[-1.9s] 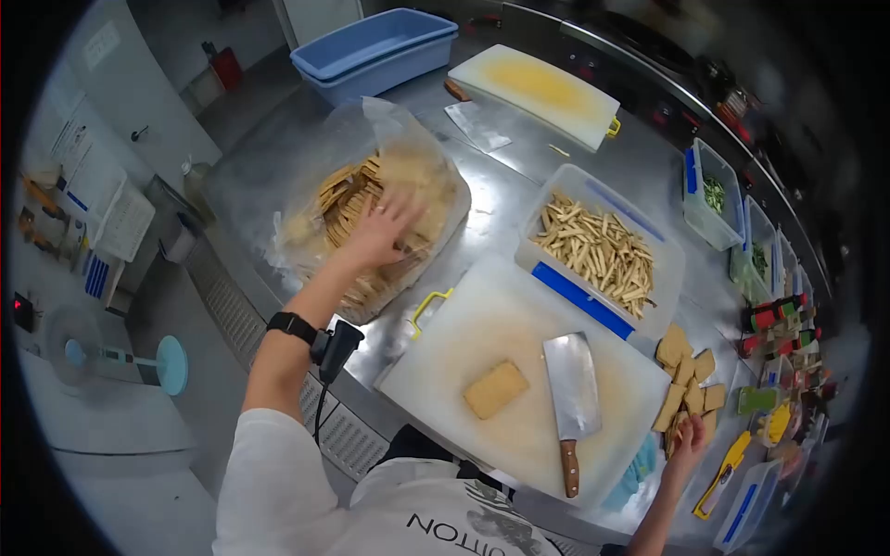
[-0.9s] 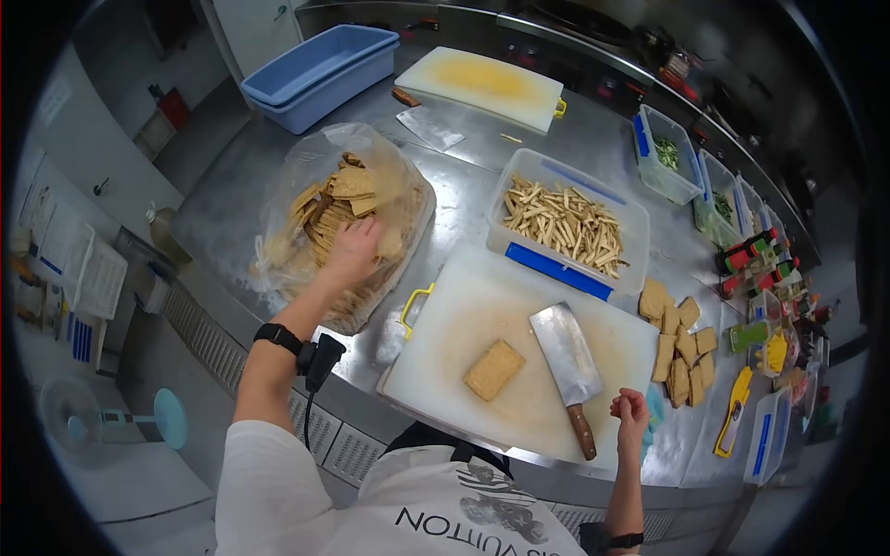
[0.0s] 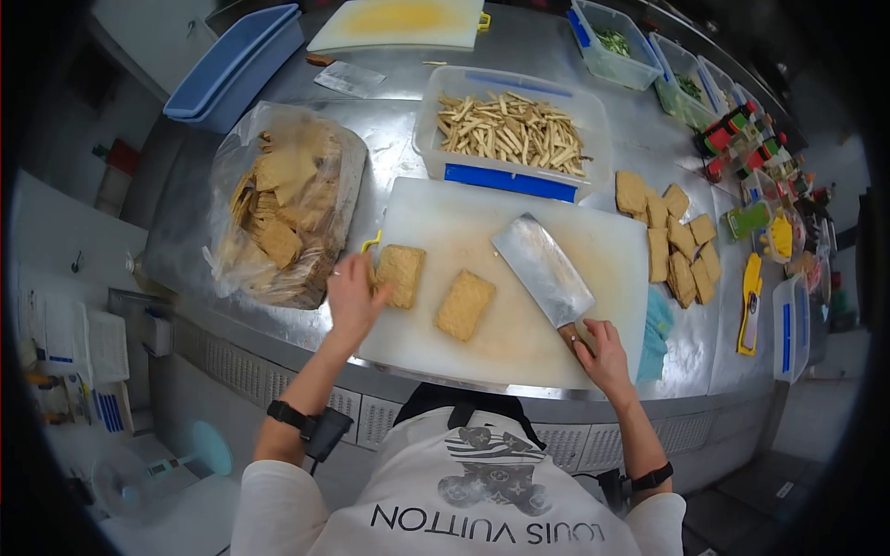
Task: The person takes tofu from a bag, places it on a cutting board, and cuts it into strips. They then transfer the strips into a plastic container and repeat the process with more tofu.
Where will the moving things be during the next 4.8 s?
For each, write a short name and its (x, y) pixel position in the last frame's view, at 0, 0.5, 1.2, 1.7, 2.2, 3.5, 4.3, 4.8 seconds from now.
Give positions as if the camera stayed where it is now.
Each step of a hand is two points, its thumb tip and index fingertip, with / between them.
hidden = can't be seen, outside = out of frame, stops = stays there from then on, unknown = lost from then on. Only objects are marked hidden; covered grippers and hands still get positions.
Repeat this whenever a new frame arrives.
cleaver with wooden handle: (548, 279) (556, 281) (548, 288) (526, 289) (514, 285) (502, 289) (503, 298) (502, 301)
stack of tan tofu slabs: (464, 306) (464, 306) (464, 306) (504, 307) (506, 307) (501, 311) (497, 315) (495, 316)
stack of tan tofu slabs: (398, 275) (411, 280) (421, 273) (410, 280) stops
left hand: (390, 287)/(365, 249) (409, 283)/(392, 248) (425, 296)/(415, 248) (494, 336)/(499, 297) (508, 324)/(515, 304) (501, 327)/(510, 307) (496, 331)/(508, 311) (493, 334)/(504, 313)
right hand: (579, 345)/(587, 322) (573, 347)/(574, 315) (562, 348)/(565, 321) (553, 347)/(551, 322) (556, 342)/(554, 320) (542, 343)/(538, 322) (547, 355)/(543, 333) (542, 355)/(539, 334)

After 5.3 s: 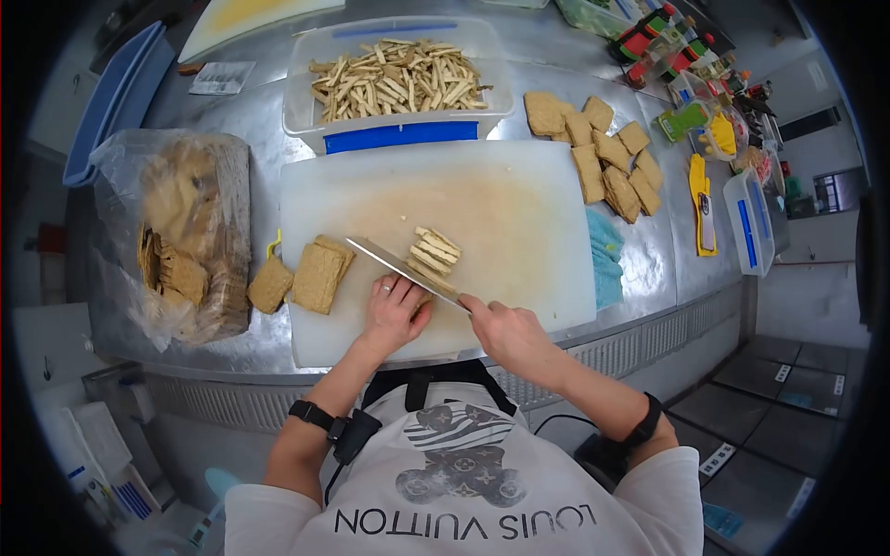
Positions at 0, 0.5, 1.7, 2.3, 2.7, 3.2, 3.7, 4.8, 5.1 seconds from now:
cleaver with wooden handle: (409, 274) (406, 272) (428, 260) (415, 253) (412, 259) (409, 255) (403, 260) (414, 260) (408, 269)
stack of tan tofu slabs: (414, 292) (416, 292) (427, 279) (425, 279) (423, 282) (424, 282) (419, 285) stops
left hand: (425, 306)/(424, 286) (424, 310)/(424, 287) (430, 293)/(436, 270) (431, 294)/(436, 271) (431, 298)/(431, 279) (430, 297)/(435, 278) (426, 301)/(430, 282) (421, 304)/(424, 285) (422, 303)/(422, 286)
right hand: (474, 319)/(464, 295) (466, 318)/(459, 294) (487, 310)/(477, 286) (474, 299)/(466, 278) (473, 308)/(467, 286) (469, 304)/(463, 284) (467, 308)/(456, 284) (470, 307)/(464, 286) (467, 316)/(458, 293)

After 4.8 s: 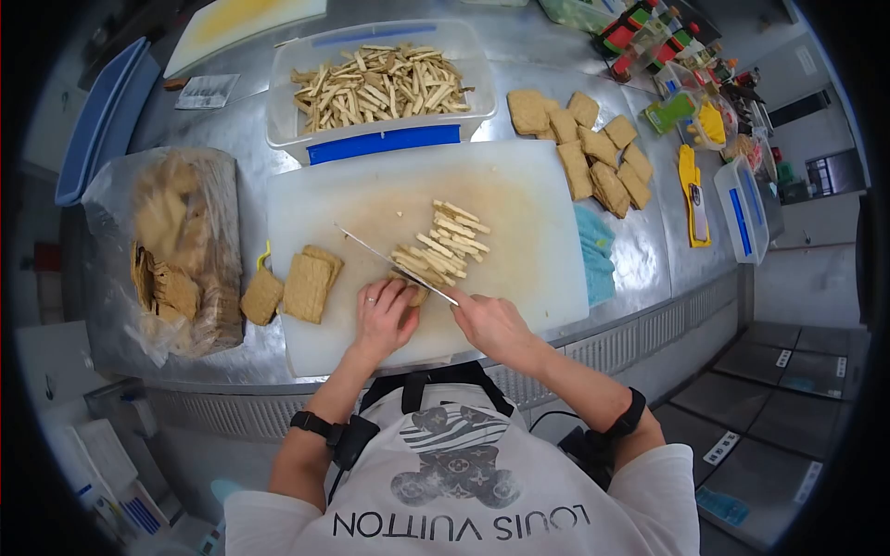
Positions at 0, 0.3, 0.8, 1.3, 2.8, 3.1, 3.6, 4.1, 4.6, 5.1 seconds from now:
cleaver with wooden handle: (400, 267) (396, 276) (400, 278) (402, 281) (408, 277) (420, 282) (423, 281) (420, 260) (439, 276) (406, 261)
stack of tan tofu slabs: (311, 284) (311, 284) (311, 284) (311, 284) (311, 284) (311, 284) (311, 284) (311, 284) (362, 287) (392, 290)
left hand: (411, 310)/(413, 290) (412, 309)/(411, 292) (411, 308)/(411, 293) (409, 306)/(408, 290) (409, 293)/(411, 285) (407, 293)/(409, 286) (407, 292)/(408, 287) (377, 295)/(370, 278) (370, 307)/(342, 274) (401, 308)/(380, 283)
right hand: (459, 311)/(451, 290) (456, 320)/(447, 298) (456, 322)/(447, 302) (456, 322)/(451, 308) (470, 320)/(460, 302) (482, 325)/(474, 307) (483, 324)/(478, 309) (473, 313)/(470, 299) (491, 319)/(485, 307) (457, 305)/(452, 289)

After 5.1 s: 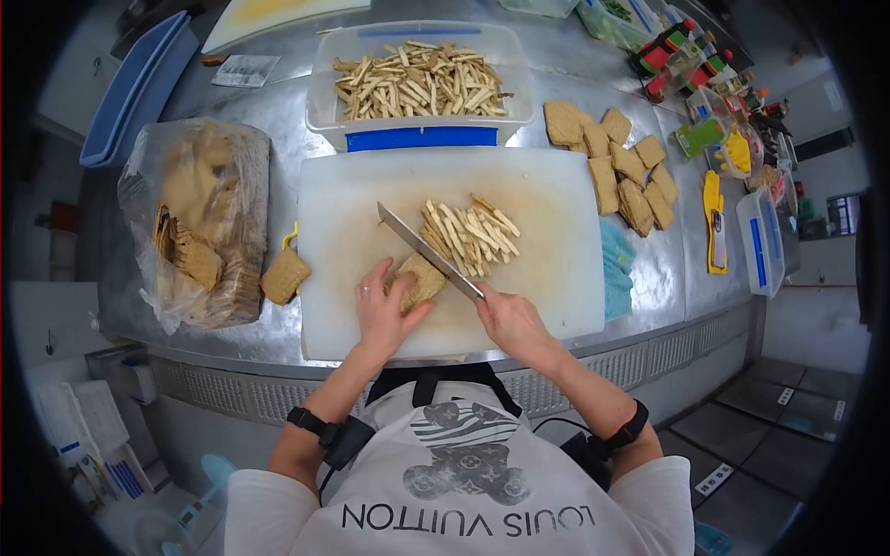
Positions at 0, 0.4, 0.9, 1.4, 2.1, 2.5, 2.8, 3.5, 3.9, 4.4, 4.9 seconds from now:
cleaver with wooden handle: (434, 256) (437, 253) (429, 259) (417, 271) (407, 267) (414, 275) (411, 267) (401, 272) (407, 282) (404, 283) (399, 282)
stack of tan tofu slabs: (416, 282) (416, 290) (415, 281) (414, 284) (411, 287) (412, 291) (414, 289) (410, 294) (406, 299) stops
left hand: (423, 301)/(405, 274) (408, 297)/(395, 284) (420, 302)/(419, 279) (425, 295)/(425, 278) (421, 300)/(421, 281) (419, 301)/(421, 282) (418, 304)/(422, 287) (417, 306)/(419, 290) (414, 309)/(419, 290) (413, 309)/(415, 293) (410, 314)/(412, 295)
right hand: (479, 304)/(476, 287) (482, 301)/(481, 286) (475, 309)/(470, 290) (481, 325)/(473, 298) (469, 317)/(459, 293) (477, 323)/(467, 299) (471, 312)/(461, 290) (465, 321)/(456, 298) (471, 331)/(462, 306) (468, 329)/(458, 306) (461, 327)/(450, 305)

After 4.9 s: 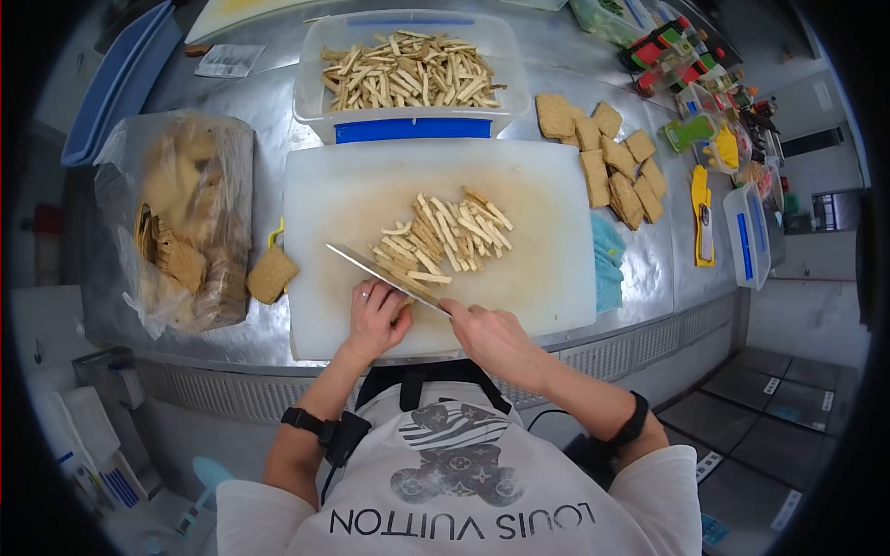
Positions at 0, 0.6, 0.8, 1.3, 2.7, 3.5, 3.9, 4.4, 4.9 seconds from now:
cleaver with wooden handle: (392, 278) (381, 277) (394, 286) (394, 293) (387, 294) (386, 294) (379, 298) (388, 307) (398, 313)
stack of tan tofu slabs: (395, 299) (393, 300) (393, 303) (391, 305) (391, 305) (387, 307) stops
left hand: (403, 311)/(405, 291) (401, 313)/(403, 297) (400, 315)/(402, 297) (399, 317)/(400, 299) (398, 324)/(397, 310) (397, 324)/(396, 310) stops
right hand: (457, 324)/(446, 301) (447, 316)/(436, 294) (467, 332)/(457, 310) (467, 336)/(456, 313) (458, 333)/(449, 314) (450, 332)/(437, 311) (446, 336)/(436, 316) (455, 345)/(448, 327) (464, 348)/(455, 331)

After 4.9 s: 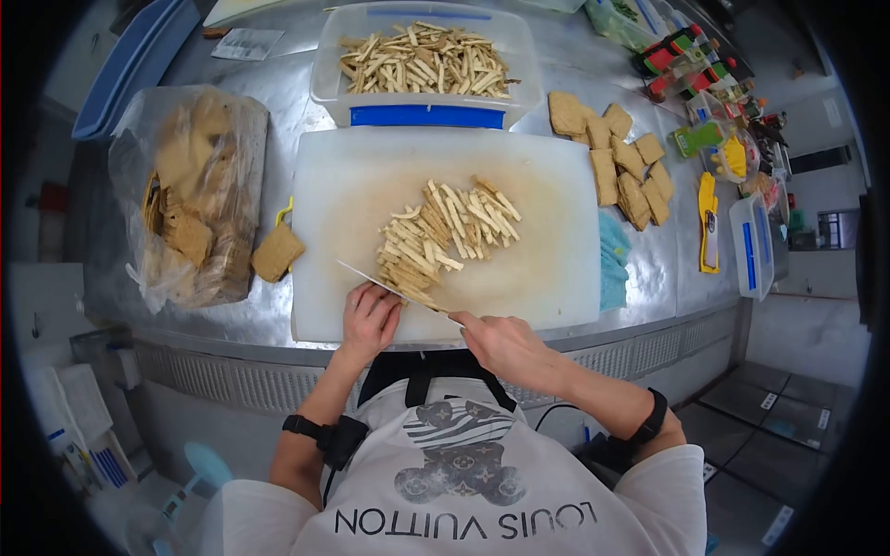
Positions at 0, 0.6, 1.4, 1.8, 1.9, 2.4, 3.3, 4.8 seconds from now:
cleaver with wooden handle: (403, 295) (406, 298) (413, 297) (402, 304) (397, 302) (405, 300) (469, 223) (433, 251)
pile of tofu strips: (446, 234) (446, 234) (446, 234) (446, 234) (446, 234) (446, 234) (454, 220) (458, 209)
left hand: (396, 308)/(396, 298) (390, 307)/(393, 297) (381, 309)/(383, 298) (384, 309)/(387, 300) (382, 310)/(386, 301) (383, 309)/(387, 298) (366, 264)/(376, 245) (196, 258)/(183, 234)
right hand: (468, 334)/(459, 316) (468, 336)/(459, 316) (472, 337)/(459, 313) (471, 348)/(459, 324) (470, 346)/(458, 323) (458, 330)/(450, 312) (516, 283)/(511, 262) (484, 291)/(483, 283)

